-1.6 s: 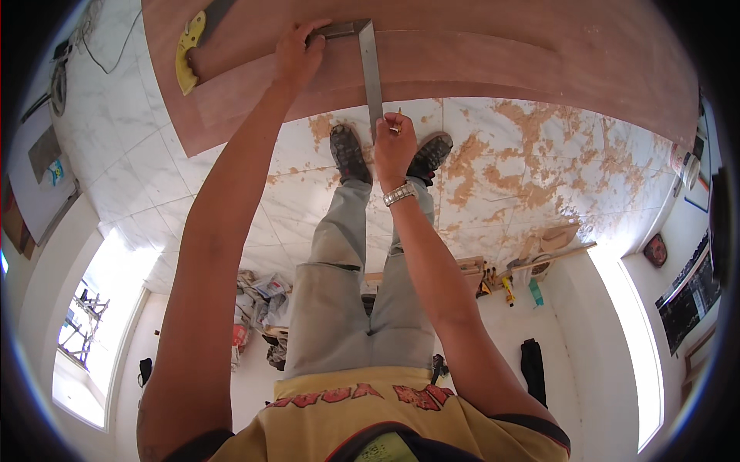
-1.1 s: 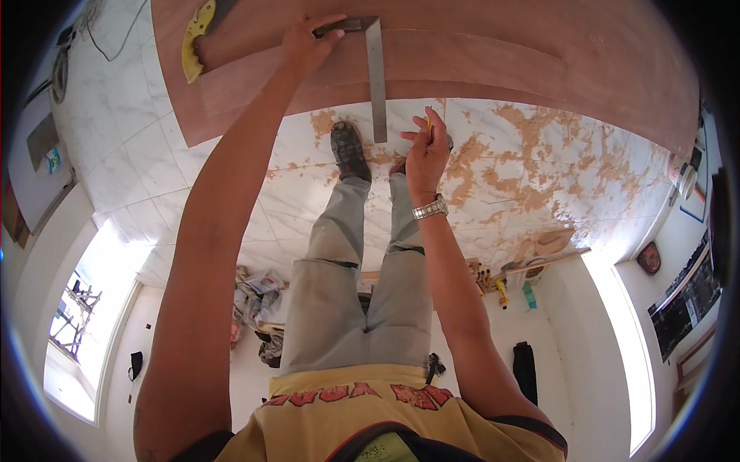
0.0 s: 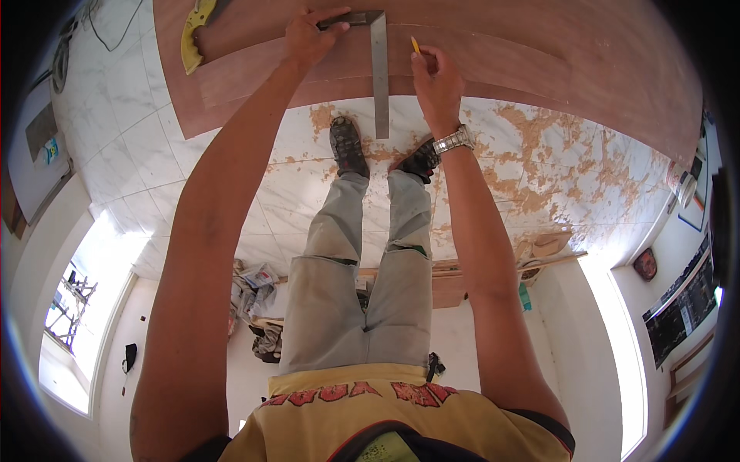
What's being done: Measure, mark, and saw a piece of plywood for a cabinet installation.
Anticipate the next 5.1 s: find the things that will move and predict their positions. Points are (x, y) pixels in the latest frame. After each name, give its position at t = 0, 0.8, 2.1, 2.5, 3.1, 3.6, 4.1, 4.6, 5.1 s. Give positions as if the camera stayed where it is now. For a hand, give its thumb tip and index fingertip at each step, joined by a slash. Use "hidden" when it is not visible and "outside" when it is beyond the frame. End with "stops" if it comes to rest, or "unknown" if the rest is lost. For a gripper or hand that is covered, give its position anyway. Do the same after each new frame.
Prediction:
metal try square: (379, 53) (385, 53) (387, 53) (391, 54) (391, 54) stops
yellow pencil: (416, 47) (421, 35) (414, 36) (406, 37) (404, 36) (407, 64) (405, 68) (408, 34) (407, 66)
left hand: (348, 28)/(346, 8) (351, 27)/(349, 9) (354, 29)/(356, 11) (357, 29)/(356, 10) (358, 28)/(357, 10) (359, 28)/(359, 10) stops
right hand: (419, 56)/(423, 53) (423, 42)/(423, 43) (414, 43)/(415, 43) (407, 42)/(410, 42) (405, 43)/(407, 43) (403, 68)/(406, 73) (404, 73)/(407, 80) (406, 39)/(407, 45) (407, 71)/(409, 78)

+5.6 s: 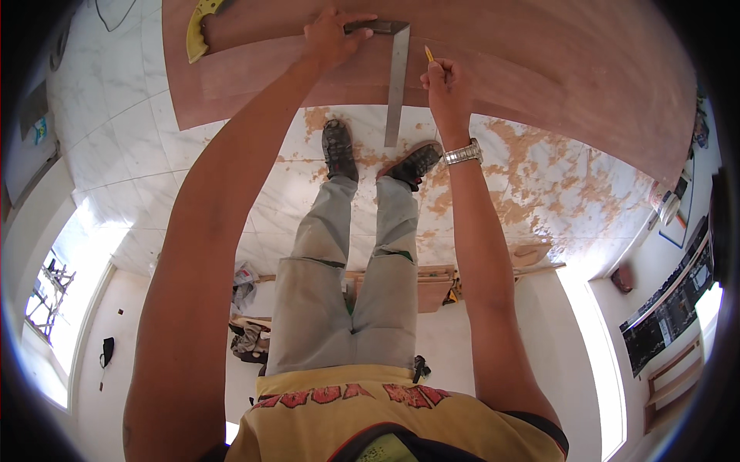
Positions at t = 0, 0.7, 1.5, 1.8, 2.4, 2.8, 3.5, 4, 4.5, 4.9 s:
metal try square: (399, 62) (379, 60) (382, 61) stops
yellow pencil: (430, 55) (430, 51) (429, 49) (426, 50) (397, 50) (399, 45) (399, 48) (395, 78) (391, 77) (398, 44)
left hand: (366, 33)/(369, 17) (348, 33)/(353, 15) (350, 32)/(355, 15) stops
right hand: (426, 67)/(424, 70) (434, 58)/(428, 61) (432, 56)/(426, 59) (426, 57)/(422, 61) (399, 55)/(401, 60) (399, 51)/(401, 57) (400, 54)/(402, 60) (395, 84)/(398, 92) (393, 80)/(397, 87) (400, 50)/(401, 57)

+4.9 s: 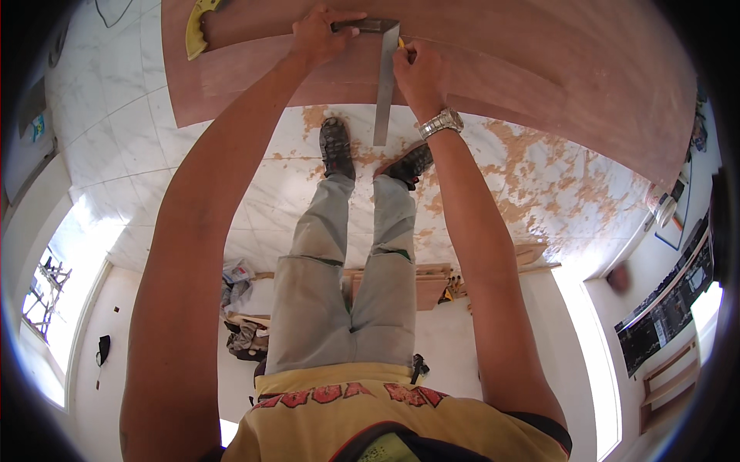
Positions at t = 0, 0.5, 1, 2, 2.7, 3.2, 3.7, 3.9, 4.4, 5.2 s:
metal try square: (388, 61) (390, 61) (371, 55) (380, 45) (390, 56) (391, 55) (394, 57) (394, 57) (403, 58) (403, 58)
yellow pencil: (402, 44) (462, 46) (452, 52) (451, 50) (450, 51) (449, 50) (449, 49) (449, 48) (446, 48) (419, 44)
left hand: (357, 32)/(365, 15) (355, 29)/(360, 12) (315, 27)/(327, 14) (345, 96)/(348, 88) (343, 100)/(359, 94) (344, 99)/(357, 91) (347, 98)/(360, 90) (348, 98)/(360, 90) (353, 98)/(365, 90) (354, 97)/(366, 91)
right hand: (404, 51)/(406, 57) (461, 54)/(454, 57) (458, 58)/(450, 61) (458, 56)/(449, 60) (457, 54)/(449, 60) (455, 55)/(449, 58) (454, 53)/(449, 57) (454, 53)/(449, 57) (451, 55)/(447, 56) (424, 49)/(422, 49)

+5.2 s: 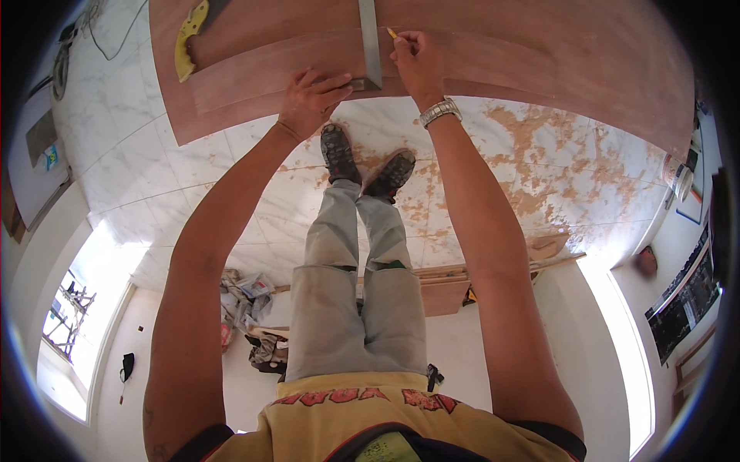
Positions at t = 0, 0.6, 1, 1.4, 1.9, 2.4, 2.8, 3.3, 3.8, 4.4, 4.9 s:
metal try square: (371, 47) (372, 47) (365, 49) (288, 74) outside (341, 16) outside outside outside stops
yellow pencil: (393, 35) (390, 35) (396, 33) (371, 255) (384, 369) (375, 227) (482, 186) (473, 170) (461, 149) (352, 91) outside
tape measure with green blade: hidden hidden hidden hidden hidden hidden hidden (433, 222) (434, 169) (261, 146) (171, 99)
left hand: (339, 97)/(349, 90) (339, 98)/(349, 90) (334, 101)/(340, 94) (267, 128)/(260, 124) (281, 28)/(278, 16) outside outside (349, 24)/outside (376, 99)/(363, 52) (266, 156)/(267, 131) (185, 79)/(182, 77)
right hand: (397, 38)/(397, 40) (394, 38)/(395, 40) (400, 38)/(397, 37) (383, 260)/(375, 252) (382, 367)/(379, 365) (376, 241)/(365, 234) (457, 191)/(465, 182) (434, 217)/(434, 213) (449, 160)/(443, 149) (348, 117)/(349, 108) (385, 6)/(388, 3)

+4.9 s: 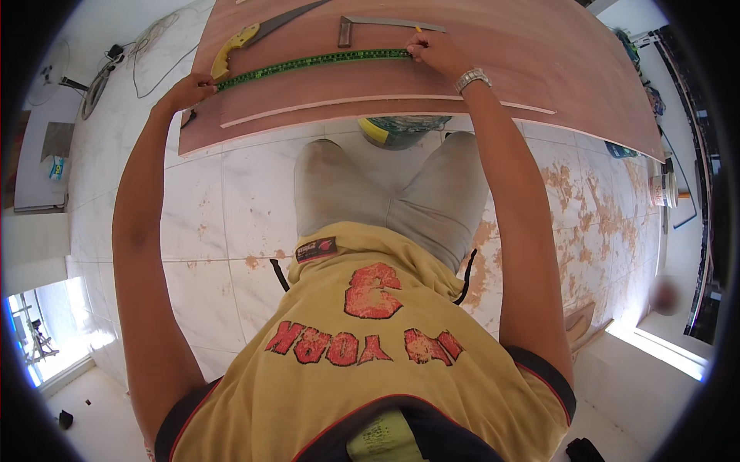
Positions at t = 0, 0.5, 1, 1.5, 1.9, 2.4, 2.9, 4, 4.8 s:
yellow pencil: (419, 30) (410, 33) (417, 36) (421, 36) (422, 35) (420, 36) (428, 32) (399, 48) (431, 53)
tape measure with green blade: (194, 95) (194, 98) (197, 97) (197, 102) (199, 97) (200, 98) (193, 101) (184, 111) (203, 106)
left hand: (210, 94)/(207, 95) (211, 92)/(215, 89) (213, 90)/(218, 88) (224, 89)/(225, 88) (226, 91)/(226, 89) (224, 93)/(224, 90) (217, 92)/(217, 92) (213, 96)/(212, 97) (225, 101)/(224, 98)
right hand: (403, 48)/(404, 49) (396, 48)/(397, 46) (397, 48)/(401, 47) (407, 48)/(408, 49) (407, 47)/(410, 48) (406, 48)/(408, 47) (422, 31)/(420, 33) (402, 41)/(405, 47) (432, 45)/(430, 50)

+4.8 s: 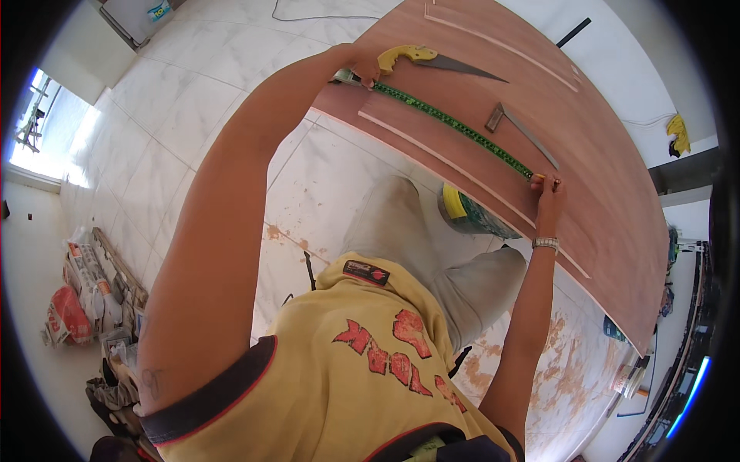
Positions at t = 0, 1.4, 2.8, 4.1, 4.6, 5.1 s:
yellow pencil: (540, 178) (528, 187) (528, 193) (553, 198) hidden hidden
tape measure with green blade: (345, 75) (331, 78) (337, 81) (357, 157) (517, 322) (476, 377)
left hand: (366, 88)/(365, 84) (346, 90)/(348, 88) (355, 97)/(357, 92) (372, 136)/(373, 141) (514, 313)/(521, 301) (449, 356)/(450, 353)
right hand: (546, 173)/(541, 174) (535, 180)/(531, 183) (531, 186)/(528, 191) (556, 200)/(552, 190) (504, 321)/(520, 311) (487, 374)/(486, 366)

